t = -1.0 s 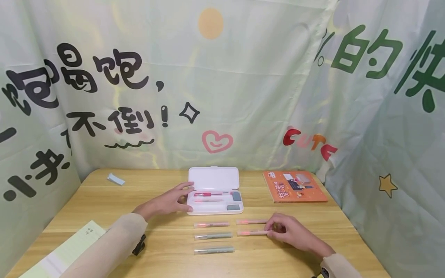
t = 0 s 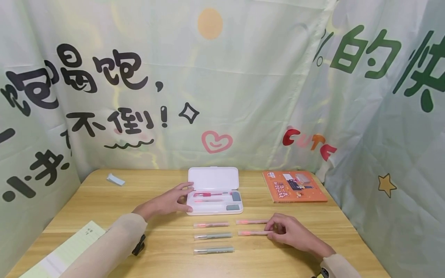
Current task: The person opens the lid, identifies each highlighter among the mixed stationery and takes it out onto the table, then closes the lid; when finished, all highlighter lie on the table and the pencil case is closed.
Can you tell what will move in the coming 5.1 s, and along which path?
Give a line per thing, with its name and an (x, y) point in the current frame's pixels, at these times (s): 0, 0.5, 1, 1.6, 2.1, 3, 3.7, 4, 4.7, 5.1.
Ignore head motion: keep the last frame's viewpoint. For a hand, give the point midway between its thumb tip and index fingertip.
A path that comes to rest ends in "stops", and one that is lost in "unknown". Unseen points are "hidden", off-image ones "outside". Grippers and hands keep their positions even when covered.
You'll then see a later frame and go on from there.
pink highlighter: (209, 200) (209, 200) (209, 200) (209, 200) (209, 199) (215, 192) (255, 222) (256, 236) (258, 247) (258, 247)
right hand: (271, 235) (267, 220) (242, 199) (224, 201) (221, 203) (234, 197) (267, 224) (272, 238) (275, 248) (274, 247)

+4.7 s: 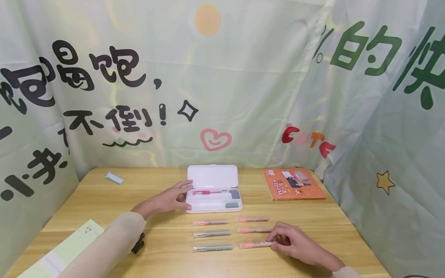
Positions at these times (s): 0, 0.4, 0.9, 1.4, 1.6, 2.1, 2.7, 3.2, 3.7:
right hand: (274, 246) (273, 245) (274, 237) (263, 201) (255, 191) (239, 184) (241, 178) (239, 177) (239, 187)

